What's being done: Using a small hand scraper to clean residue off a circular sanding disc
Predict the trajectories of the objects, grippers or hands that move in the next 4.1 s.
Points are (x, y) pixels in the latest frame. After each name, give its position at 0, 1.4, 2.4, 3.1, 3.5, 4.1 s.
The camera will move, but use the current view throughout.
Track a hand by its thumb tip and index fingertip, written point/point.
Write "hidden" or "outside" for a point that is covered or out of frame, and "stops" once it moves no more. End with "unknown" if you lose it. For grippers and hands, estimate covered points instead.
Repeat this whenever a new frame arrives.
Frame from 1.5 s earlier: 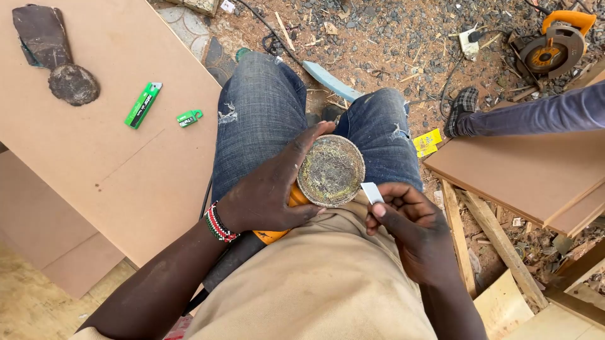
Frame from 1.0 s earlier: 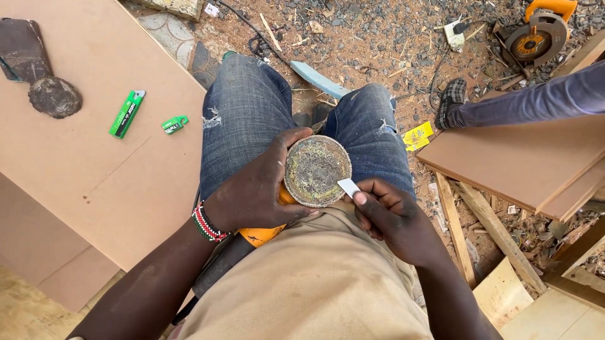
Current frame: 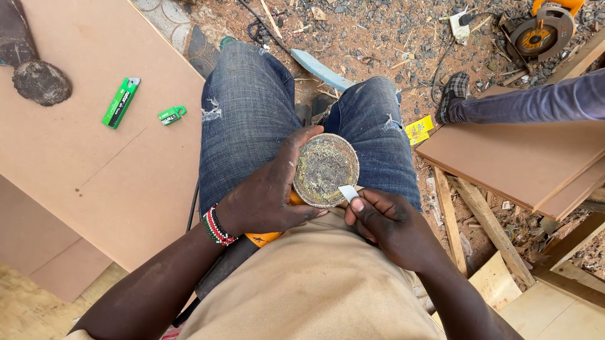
orange angle grinder with sanding disc: (326, 170) (318, 166) (321, 171) (312, 164) (316, 169) (318, 170)
small metal scraper blade: (349, 194) (342, 192) (351, 170) (360, 196) (355, 175) (341, 185)
left hand: (327, 211)/(317, 130) (323, 208)/(305, 126) (349, 140)/(368, 146) (316, 123)/(333, 130) (324, 125)/(340, 137) (300, 112)/(340, 143)
right hand: (354, 200)/(349, 226) (346, 199)/(341, 226) (359, 175)/(351, 198) (367, 203)/(365, 230) (359, 184)/(355, 209) (343, 192)/(343, 222)

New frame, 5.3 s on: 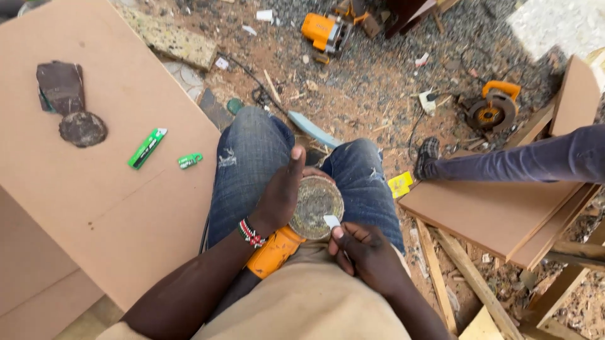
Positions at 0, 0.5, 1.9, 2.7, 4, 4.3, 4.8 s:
left hand: (296, 156)/(332, 188) (310, 177)/(299, 151) (279, 153)/(332, 183) (278, 153)/(332, 179) (267, 157)/(329, 174) (274, 153)/(332, 179) (275, 153)/(331, 176)
right hand: (335, 228)/(332, 255) (348, 230)/(340, 255) (348, 228)/(343, 253) (335, 224)/(330, 251) (327, 232)/(323, 257) stops

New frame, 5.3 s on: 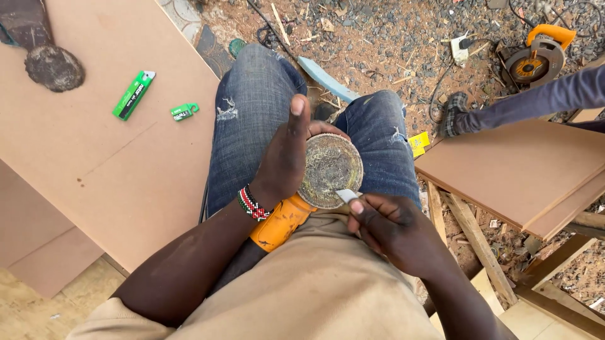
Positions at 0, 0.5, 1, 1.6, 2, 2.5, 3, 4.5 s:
small metal scraper blade: (348, 196) (315, 217) (363, 189) (365, 180) (380, 189) (372, 186) (365, 166) (363, 171)
left hand: (289, 110)/(348, 145) (304, 112)/(354, 155) (299, 132)/(333, 133) (343, 138)/(365, 132) (338, 133)/(363, 130) (331, 127)/(358, 124) (320, 116)/(358, 126) (306, 125)/(359, 141)
right hand: (356, 205)/(350, 234) (325, 227)/(323, 248) (374, 199)/(359, 221) (371, 188)/(362, 213) (387, 195)/(380, 209) (379, 195)/(377, 198) (375, 176)/(368, 200) (368, 170)/(376, 202)

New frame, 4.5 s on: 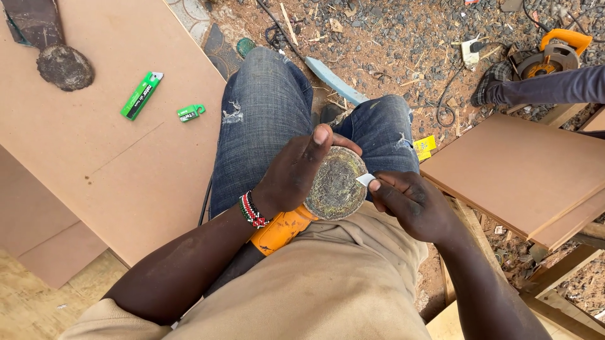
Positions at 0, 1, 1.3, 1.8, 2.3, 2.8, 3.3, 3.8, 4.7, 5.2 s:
orange angle grinder with sanding disc: (335, 183) (333, 189) (325, 181) (323, 179) (334, 185) (316, 154) (316, 144) (319, 148) (312, 151) (313, 157)
small metal scraper blade: (366, 179) (364, 182) (341, 227) (369, 186) (374, 179) (344, 152) (335, 149) (326, 156) (308, 169) (315, 170)
left hand: (308, 134)/(362, 149) (318, 130)/(358, 158) (295, 120)/(350, 149) (277, 129)/(319, 140) (341, 156)/(360, 145) (368, 190)/(370, 175) (360, 191)/(369, 170) (363, 182)/(373, 161) (367, 178)/(377, 145) (377, 186)/(393, 146)
right hand: (370, 178)/(378, 211) (368, 184)/(381, 214) (343, 228)/(363, 248) (372, 189)/(363, 217) (379, 187)/(364, 209) (332, 174)/(342, 190) (340, 160)/(352, 186) (325, 174)/(341, 191) (314, 179)/(333, 200) (317, 179)/(333, 197)

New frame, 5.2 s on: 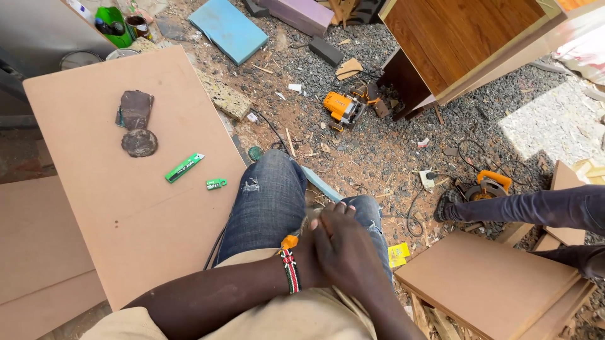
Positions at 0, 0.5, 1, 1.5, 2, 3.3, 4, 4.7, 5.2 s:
orange angle grinder with sanding disc: (306, 225) (310, 215) (309, 216) (321, 231) stops
small metal scraper blade: (312, 216) (332, 219) (350, 222) (367, 225) (348, 245) (346, 255) (336, 245) (347, 252) (340, 250)
left hand: (355, 253)/(366, 220) (353, 253)/(360, 222) (357, 259)/(362, 220) (329, 212)/(340, 201) (330, 208)/(342, 211) (315, 185)/(336, 216) stops
right hand: (313, 222)/(323, 238) (317, 212)/(325, 227) (320, 219)/(318, 240) (374, 231)/(360, 241) (353, 250)/(345, 271) (349, 260)/(346, 285) (341, 247)/(339, 276) (349, 257)/(347, 284) (340, 252)/(338, 281)

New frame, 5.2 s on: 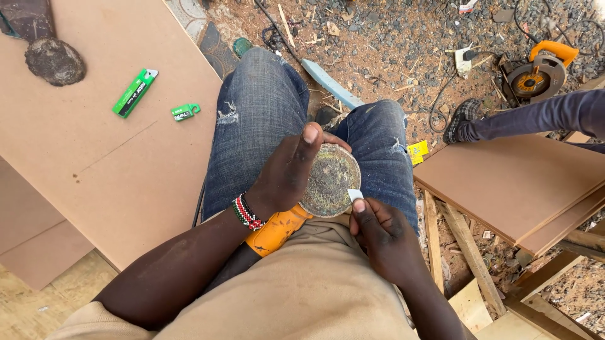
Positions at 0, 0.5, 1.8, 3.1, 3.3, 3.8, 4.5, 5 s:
small metal scraper blade: (355, 195) (360, 206) (366, 158) (351, 178) (349, 199) (354, 167) (361, 187) (350, 178)
left hand: (315, 129)/(349, 156) (302, 125)/(353, 150) (289, 125)/(352, 149) (290, 117)/(357, 148) (287, 117)/(354, 150) (285, 119)/(354, 147) (292, 110)/(345, 149) (289, 116)/(348, 146)
right hand: (356, 200)/(354, 233) (372, 207)/(369, 237) (378, 171)/(367, 140) (370, 188)/(356, 170) (373, 201)/(355, 189) (369, 180)/(358, 162) (376, 199)/(370, 185) (362, 189)/(351, 171)

